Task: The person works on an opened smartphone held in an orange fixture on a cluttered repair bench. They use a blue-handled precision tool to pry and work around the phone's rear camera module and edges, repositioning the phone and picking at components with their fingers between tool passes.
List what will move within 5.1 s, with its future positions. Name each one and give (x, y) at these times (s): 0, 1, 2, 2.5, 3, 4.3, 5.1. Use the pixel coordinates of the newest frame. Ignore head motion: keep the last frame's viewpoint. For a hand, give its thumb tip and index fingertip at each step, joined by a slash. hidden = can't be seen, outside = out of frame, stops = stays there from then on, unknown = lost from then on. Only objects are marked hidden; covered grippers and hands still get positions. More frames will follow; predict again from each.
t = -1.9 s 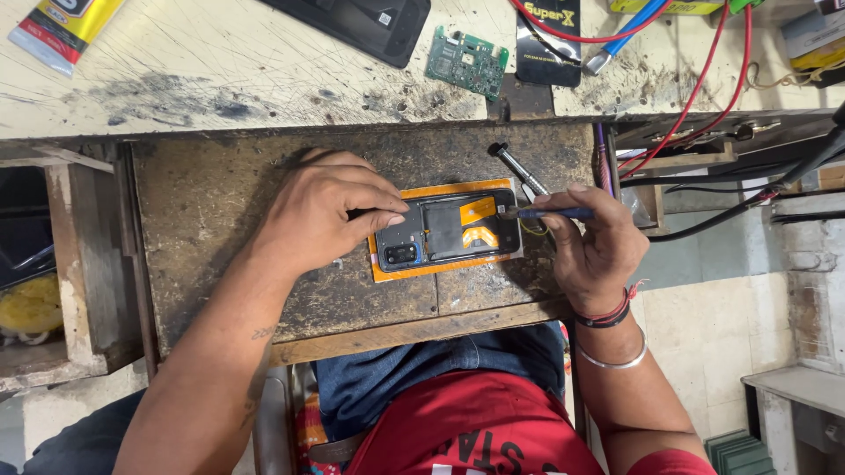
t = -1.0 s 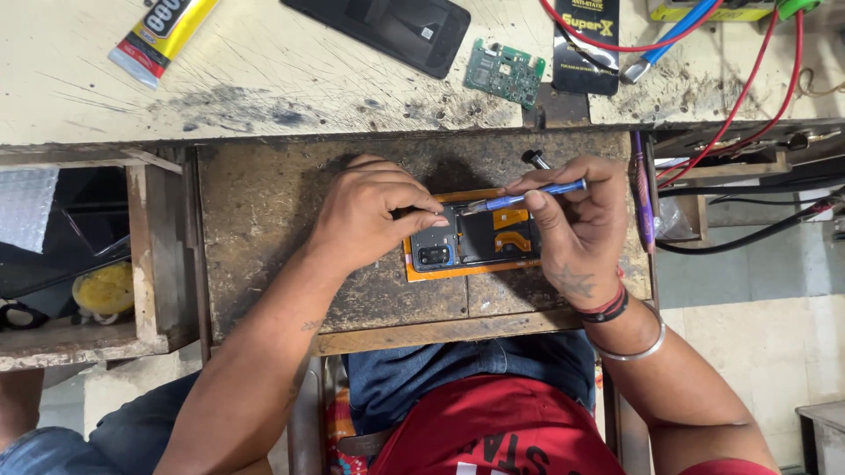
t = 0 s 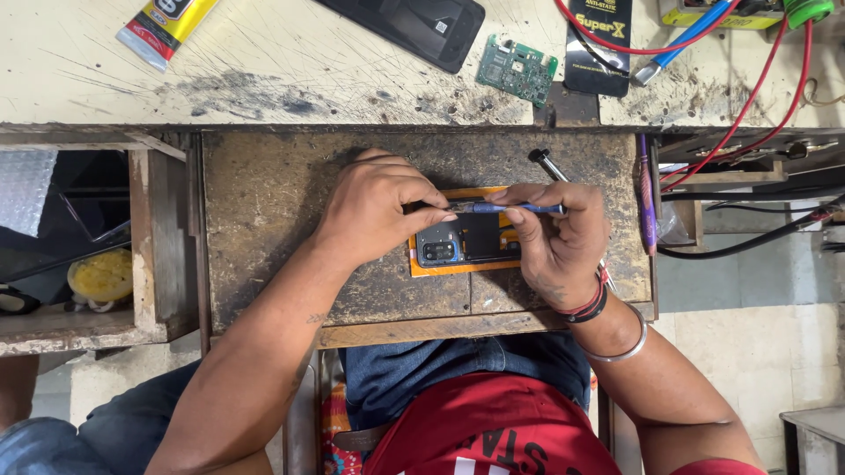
blue-handled precision blade tool: (508, 207) (536, 206) (604, 210) (593, 207) (585, 204) (580, 202) (527, 192)
left hand: (445, 216)/(439, 207) (450, 239)/(455, 192) (448, 243)/(450, 203) (448, 242)/(450, 203) (447, 240)/(450, 202) (445, 240)/(448, 204) (462, 233)/(458, 214)
right hand: (513, 209)/(542, 199) (548, 209)/(585, 193) (594, 200)/(631, 181) (585, 200)/(604, 168) (580, 210)/(598, 177) (563, 204)/(592, 162) (510, 192)/(558, 166)

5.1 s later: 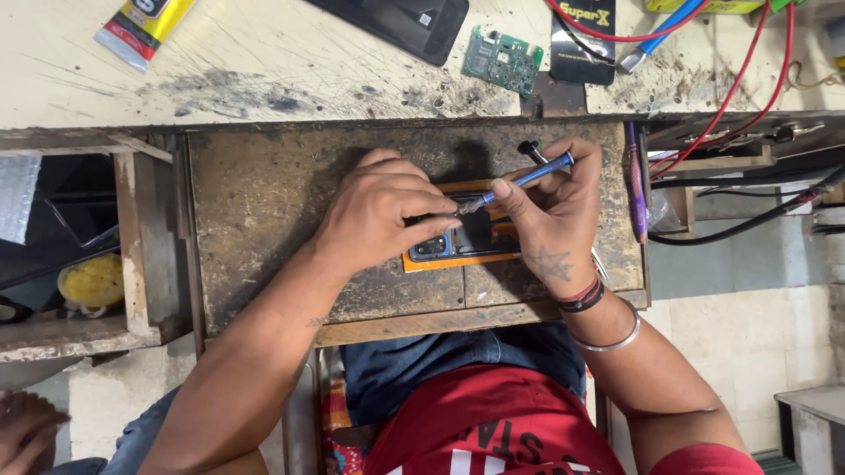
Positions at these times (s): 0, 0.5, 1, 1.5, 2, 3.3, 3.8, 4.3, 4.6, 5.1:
blue-handled precision blade tool: (516, 183) (519, 183) (529, 188) (525, 190) (577, 193) (577, 245) (579, 244) (578, 245) (571, 245) (569, 245)
left hand: (453, 227)/(448, 208) (460, 224)/(453, 203) (455, 213)/(449, 206) (455, 210)/(448, 203) (456, 231)/(458, 183) (454, 238)/(455, 196) stops
right hand: (499, 184)/(546, 157) (503, 183)/(552, 159) (511, 186)/(565, 165) (505, 190)/(560, 170) (563, 194)/(618, 178) (562, 248)/(594, 223) (563, 237)/(599, 207) (560, 243)/(594, 212) (558, 256)/(579, 229) (556, 252)/(580, 216)

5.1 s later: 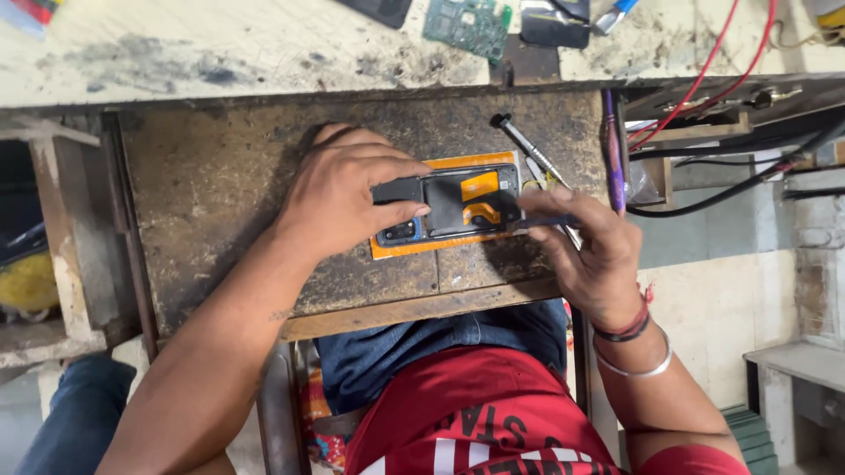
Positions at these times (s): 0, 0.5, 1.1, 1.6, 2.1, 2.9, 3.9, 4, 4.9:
blue-handled precision blade tool: (544, 222) (545, 216) (514, 188) (337, 133) (448, 126) (457, 146) (457, 144) (457, 144) (580, 174)
left hand: (423, 216)/(424, 174) (426, 211)/(427, 172) (316, 101)/(316, 108) (182, 53)/(196, 68) (316, 84)/(322, 96) (390, 164)/(384, 148) (385, 160)/(386, 147) (388, 159)/(387, 146) (401, 177)/(407, 165)
right hand: (531, 229)/(554, 191) (528, 220)/(561, 179) (503, 189)/(545, 183) (337, 142)/(326, 127) (455, 130)/(461, 109) (470, 141)/(483, 127) (468, 142)/(482, 129) (469, 142)/(480, 129) (587, 166)/(640, 148)

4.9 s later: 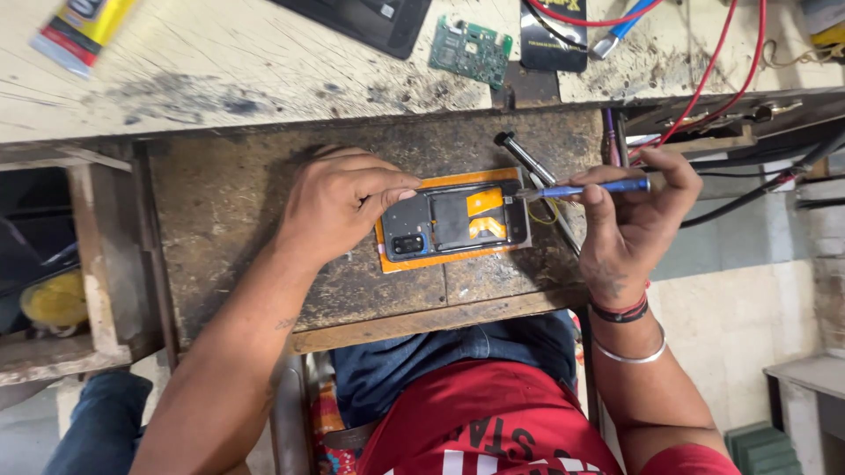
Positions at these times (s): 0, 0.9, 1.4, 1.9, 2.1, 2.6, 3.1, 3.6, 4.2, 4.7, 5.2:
blue-handled precision blade tool: (584, 190) (576, 210) (575, 210) (562, 207) (545, 201) (548, 200) (541, 197) (539, 196) (544, 190) stops
right hand: (591, 182)/(642, 165) (581, 209)/(618, 195) (580, 210)/(614, 196) (550, 201)/(588, 180) (533, 203)/(553, 176) (526, 195)/(545, 175) (528, 200)/(544, 172) (526, 200)/(538, 168) (532, 193)/(550, 160) (527, 196)/(552, 158) (523, 196)/(546, 159)

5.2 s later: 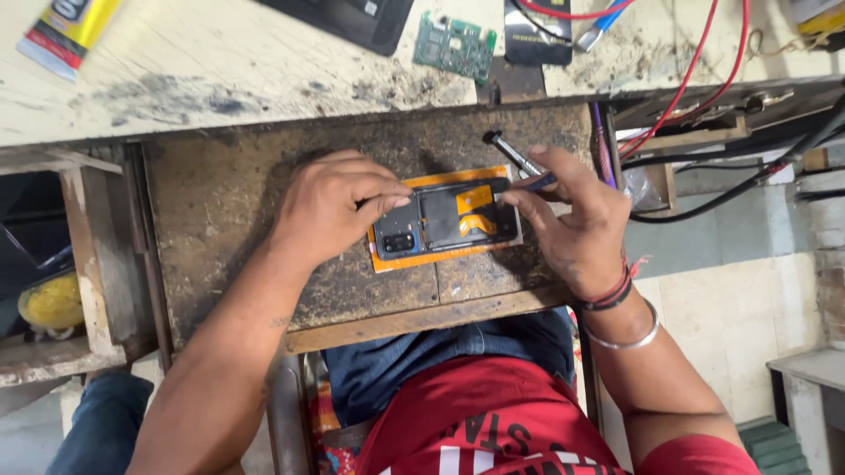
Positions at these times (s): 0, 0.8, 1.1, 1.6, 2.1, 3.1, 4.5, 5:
blue-handled precision blade tool: (533, 186) (530, 186) (531, 204) (474, 207) (474, 207) (464, 210) (553, 214) (556, 200)
right hand: (514, 193)/(536, 155) (509, 195)/(538, 142) (512, 205)/(570, 179) (467, 212)/(506, 198) (469, 211)/(504, 199) (455, 214)/(489, 202) (544, 214)/(560, 188) (543, 205)/(569, 171)

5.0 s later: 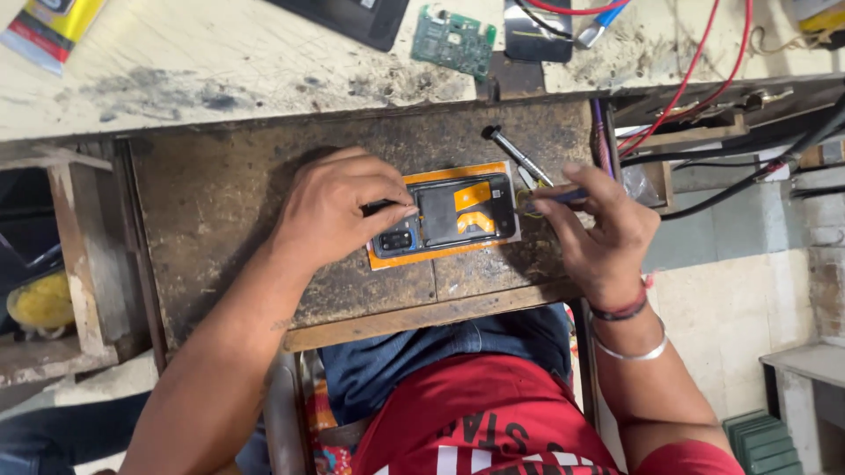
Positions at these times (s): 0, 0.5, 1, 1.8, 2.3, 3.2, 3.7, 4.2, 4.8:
blue-handled precision blade tool: (554, 198) (554, 194) (557, 191) (569, 193) (484, 200) (487, 204) (564, 152) (552, 157) (531, 156)
left hand: (407, 212)/(403, 202) (407, 211)/(403, 202) (410, 211)/(404, 202) (412, 207)/(409, 196) (410, 203)/(412, 194) (424, 223)/(423, 185) (419, 226)/(420, 184) stops
right hand: (542, 202)/(568, 168) (539, 198)/(561, 163) (537, 198)/(567, 157) (544, 196)/(597, 159) (476, 205)/(521, 190) (483, 207)/(529, 195) (543, 148)/(600, 120) (525, 157)/(570, 119) (515, 165)/(534, 119)

